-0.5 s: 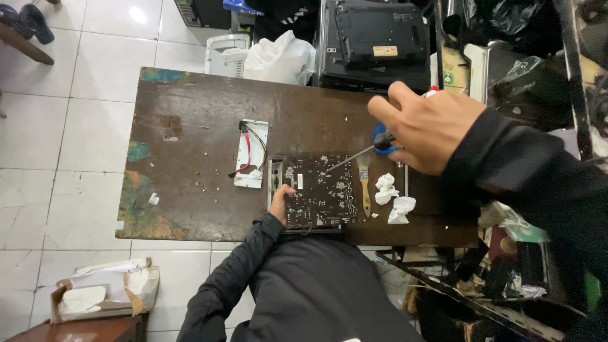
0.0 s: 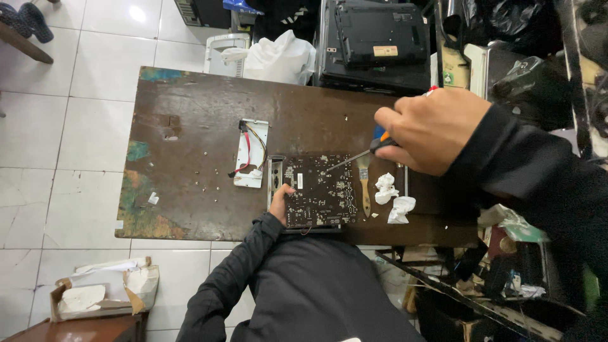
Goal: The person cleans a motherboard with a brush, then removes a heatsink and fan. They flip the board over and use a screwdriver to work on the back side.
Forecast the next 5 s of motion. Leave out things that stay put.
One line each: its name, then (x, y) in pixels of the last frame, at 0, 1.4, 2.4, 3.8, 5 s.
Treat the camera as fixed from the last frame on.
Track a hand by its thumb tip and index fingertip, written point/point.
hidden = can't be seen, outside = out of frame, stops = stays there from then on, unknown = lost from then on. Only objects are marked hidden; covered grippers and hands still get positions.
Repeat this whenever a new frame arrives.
left hand: (294, 196)/(305, 196) (294, 196)/(287, 199) (293, 197)/(298, 199) (293, 199)/(296, 201) (293, 198)/(302, 199)
right hand: (379, 158)/(401, 133) (382, 155)/(408, 124) (374, 156)/(407, 123) (376, 158)/(412, 137) (403, 143)/(377, 146)

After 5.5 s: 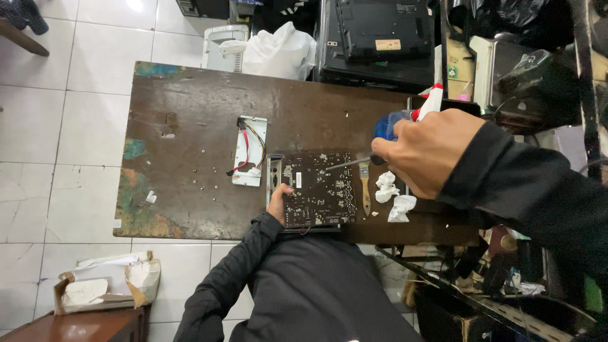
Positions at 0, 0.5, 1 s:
right hand: (397, 163)/(401, 158) (387, 167)/(404, 154) (398, 165)/(378, 166)

